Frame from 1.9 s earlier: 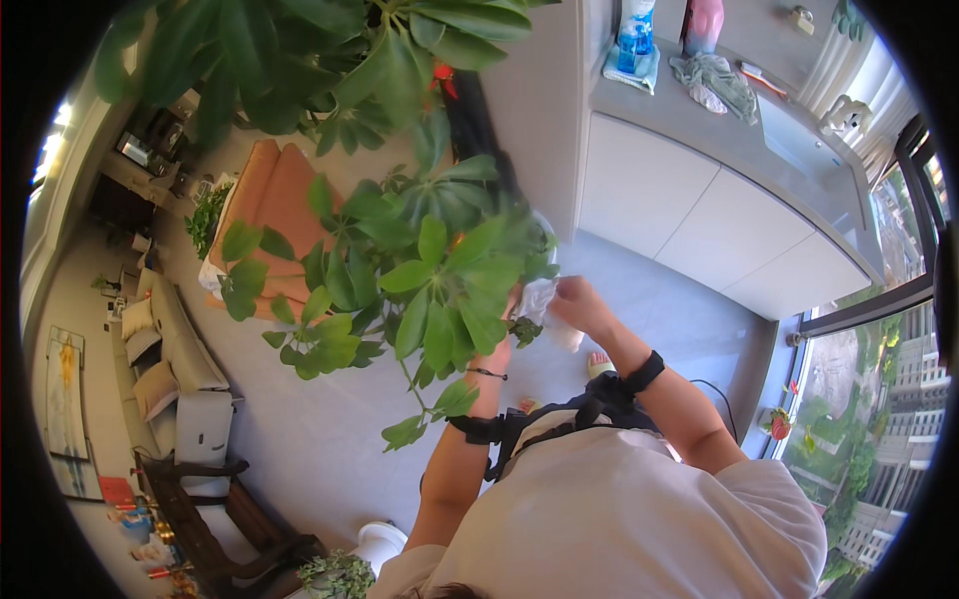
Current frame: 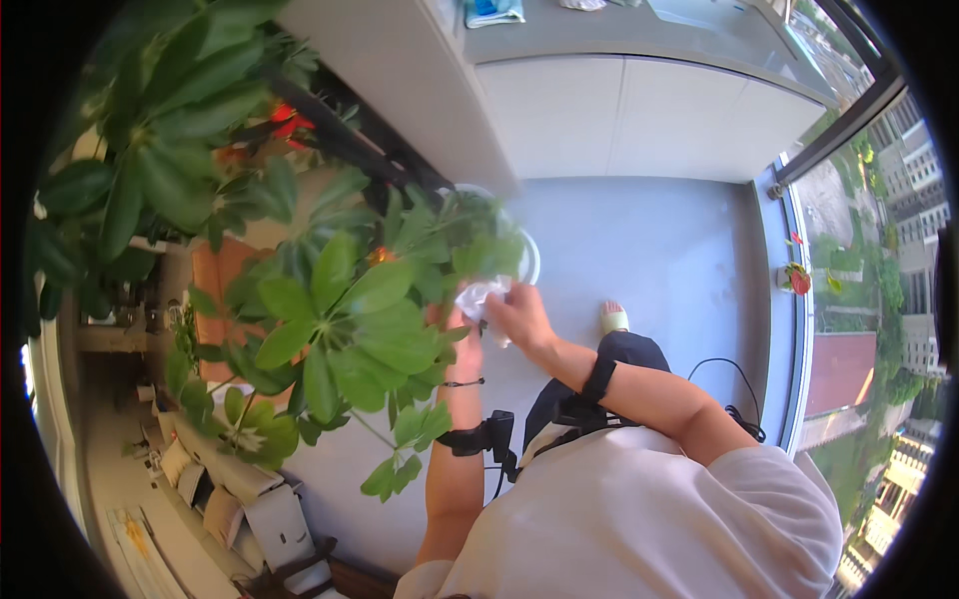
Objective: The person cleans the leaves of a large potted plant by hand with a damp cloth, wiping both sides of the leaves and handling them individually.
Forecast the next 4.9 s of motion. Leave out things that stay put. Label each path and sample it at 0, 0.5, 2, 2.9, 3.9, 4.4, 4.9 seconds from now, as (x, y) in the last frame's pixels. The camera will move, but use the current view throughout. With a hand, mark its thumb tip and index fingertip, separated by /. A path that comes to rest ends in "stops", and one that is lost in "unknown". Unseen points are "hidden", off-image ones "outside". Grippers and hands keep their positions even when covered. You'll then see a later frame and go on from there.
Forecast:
white cloth: (479, 301) (493, 314) (494, 312) (506, 343) (447, 235) (489, 204) (481, 197)
left hand: (460, 293)/(454, 279) (460, 296)/(456, 282) (418, 308)/(465, 272) (414, 315)/(450, 276) (499, 339)/(481, 328) (563, 253)/(560, 249) (477, 227)/(470, 213)
right hand: (488, 297)/(483, 299) (500, 308)/(491, 310) (491, 319)/(481, 296) (512, 354)/(490, 335) (446, 232)/(441, 233) (477, 206)/(478, 201) (469, 199)/(469, 202)

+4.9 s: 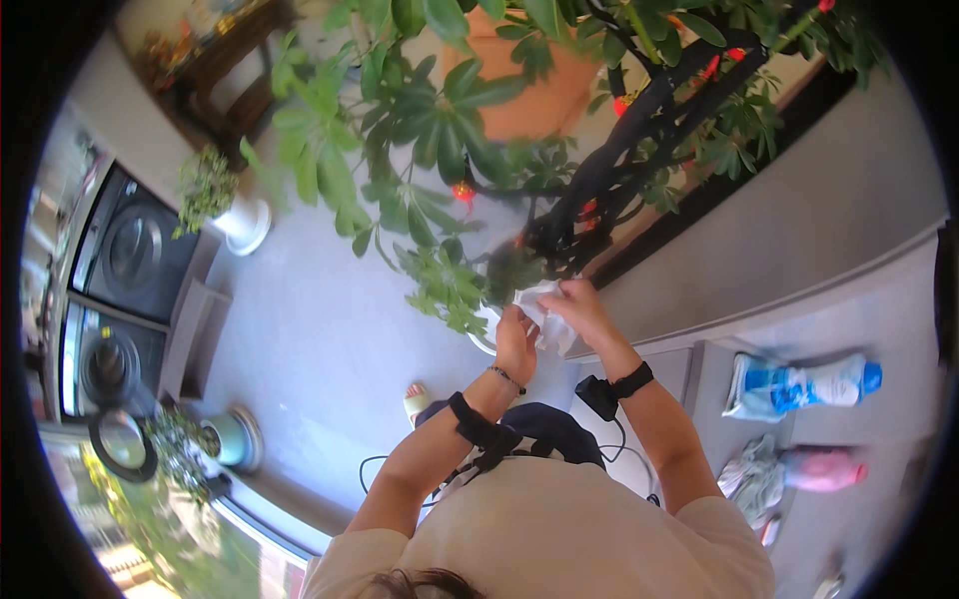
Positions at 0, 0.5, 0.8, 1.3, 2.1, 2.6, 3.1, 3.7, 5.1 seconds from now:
white cloth: (544, 314) (602, 310) (593, 304) (590, 294) (558, 285) (557, 280) (552, 274) (558, 291) (558, 264)
left hand: (515, 302)/(533, 299) (532, 284)/(564, 285) (571, 328)/(557, 315) (533, 286)/(538, 289) (519, 278)/(521, 276) (525, 268)/(521, 274) (522, 272)/(517, 277) (521, 273)/(516, 274) (514, 276)/(507, 271)
right hand: (543, 301)/(542, 301) (615, 279)/(576, 280) (639, 268)/(595, 256) (596, 271)/(569, 264) (543, 281)/(535, 273) (539, 277)/(531, 269) (540, 276)/(530, 275) (544, 289)/(538, 282) (535, 267)/(534, 253)

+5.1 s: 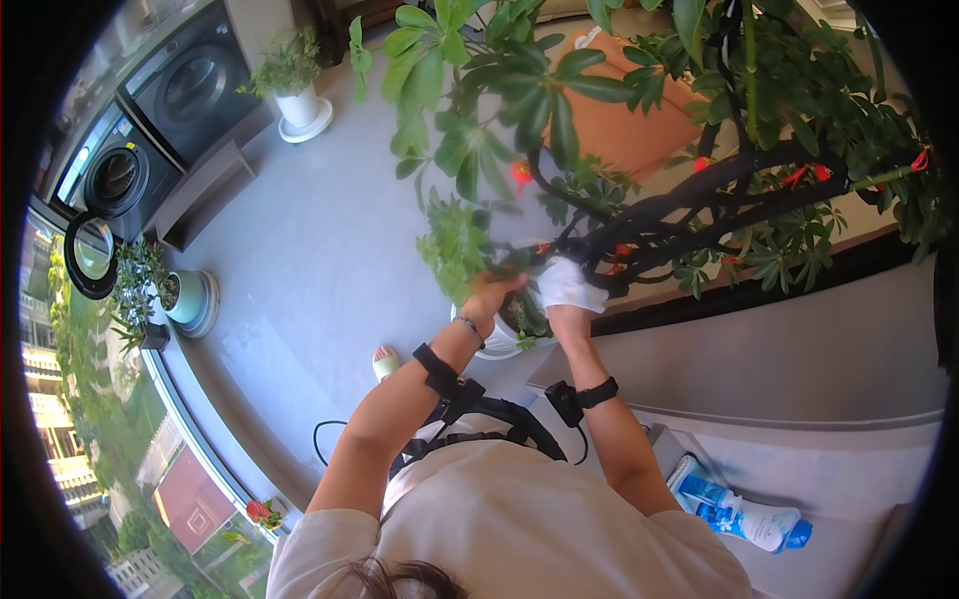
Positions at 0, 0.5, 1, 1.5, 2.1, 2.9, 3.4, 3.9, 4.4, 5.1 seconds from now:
white cloth: (568, 286) (570, 270) (587, 271) (559, 259) (551, 259) (550, 256) (546, 248) (545, 247) (556, 234) (538, 314)
left hand: (522, 277)/(518, 270) (517, 278)/(514, 274) (521, 278)/(522, 276) (524, 276)/(523, 275) (519, 272)/(519, 279) (520, 272)/(524, 274) (523, 268)/(526, 266) (520, 270)/(523, 264) (527, 272)/(527, 267) (513, 254)/(534, 259)
right hand: (546, 278)/(552, 265) (543, 275)/(547, 254) (555, 268)/(554, 255) (535, 252)/(534, 241) (532, 256)/(528, 236) (532, 257)/(531, 230) (528, 252)/(527, 229) (526, 251)/(527, 236) (541, 236)/(549, 213) (530, 313)/(529, 310)

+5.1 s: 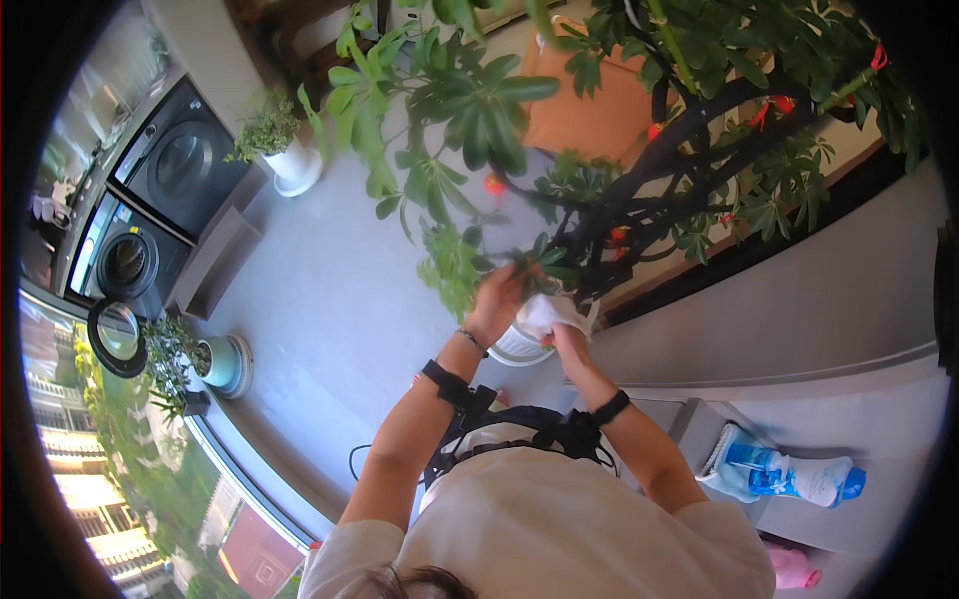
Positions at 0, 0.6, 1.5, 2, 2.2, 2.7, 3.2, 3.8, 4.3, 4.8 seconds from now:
white cloth: (551, 314) (536, 298) (577, 327) (534, 300) (548, 304) (621, 241) (634, 213) (562, 192) (584, 262) (593, 179)
left hand: (511, 263)/(533, 262) (487, 260)/(523, 262) (480, 255)/(520, 260) (477, 257)/(510, 269) (489, 258)/(516, 265) (503, 257)/(511, 225) (505, 196)/(508, 134) (488, 149)/(529, 134) (469, 132)/(512, 119) (504, 104)/(533, 102)
right hand: (542, 315)/(543, 313) (527, 285)/(529, 281) (544, 332)/(553, 313) (510, 308)/(516, 286) (519, 309)/(529, 290) (604, 253)/(635, 207) (611, 195)/(623, 149) (526, 181)/(528, 131) (567, 246)/(560, 201) (572, 145)/(555, 91)

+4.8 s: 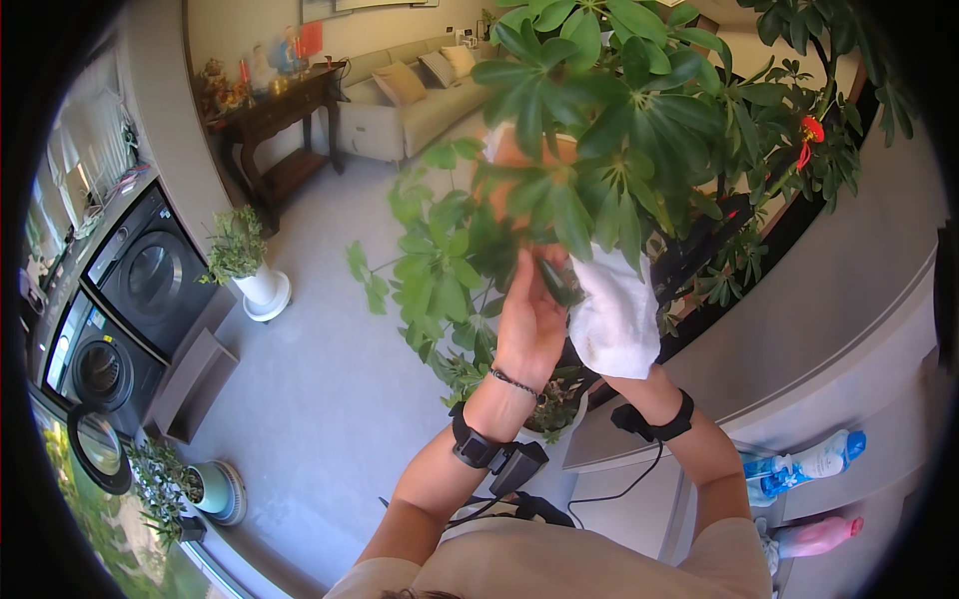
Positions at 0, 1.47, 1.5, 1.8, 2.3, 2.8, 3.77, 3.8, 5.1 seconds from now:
white cloth: (613, 314) (575, 300) (576, 301) (575, 303) (618, 323) (583, 291) (621, 273) (610, 267) (562, 289)
left hand: (526, 255)/(545, 249) (532, 302)/(548, 292) (533, 301)/(548, 291) (536, 301)/(548, 291) (538, 291)/(544, 297) (534, 296)/(540, 288) (536, 293)/(540, 289) (537, 293)/(541, 288) (538, 305)/(546, 301)
right hand: (590, 289)/(579, 250) (560, 293)/(561, 269) (561, 295)/(562, 270) (563, 290)/(568, 275) (597, 322)/(596, 307) (557, 296)/(558, 268) (596, 265)/(594, 237) (586, 263)/(582, 233) (541, 287)/(541, 255)

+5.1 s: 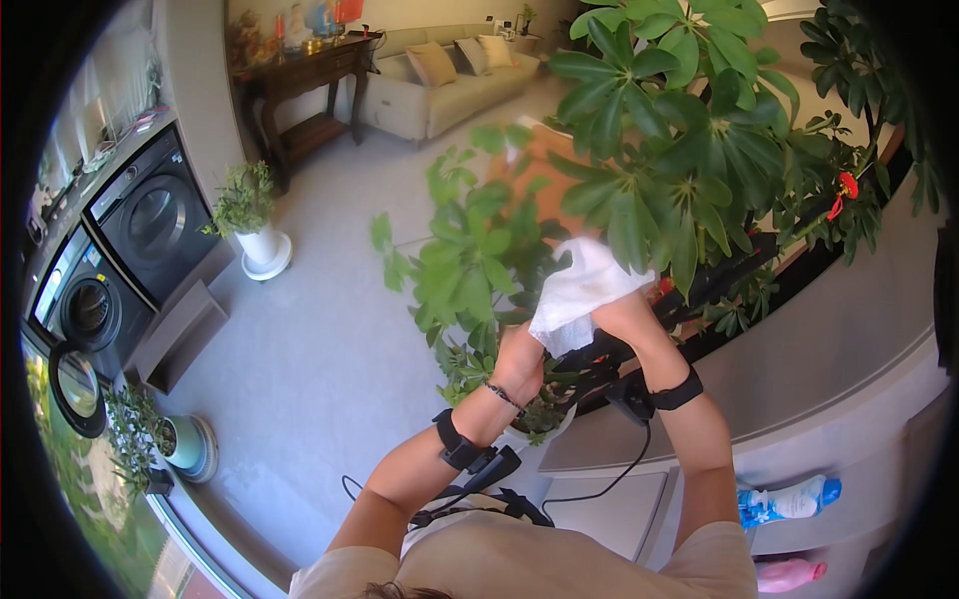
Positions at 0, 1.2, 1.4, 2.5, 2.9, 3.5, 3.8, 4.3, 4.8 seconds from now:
white cloth: (581, 294) (673, 349) (680, 365) (529, 416) (526, 342) (511, 332) (519, 331) (495, 319) (509, 323)
left hand: (554, 305)/(562, 303) (568, 340)/(583, 341) (566, 388)/(587, 384) (517, 373)/(537, 372) (524, 339)/(527, 325) (501, 315)/(514, 300) (487, 291)/(534, 284) (463, 296)/(502, 285) (500, 291)/(537, 281)
right hand: (560, 289)/(565, 256) (697, 331)/(670, 285) (681, 351)/(666, 307) (561, 304)/(562, 289) (589, 281)/(578, 273) (580, 271)/(568, 266) (582, 284)/(576, 278) stops

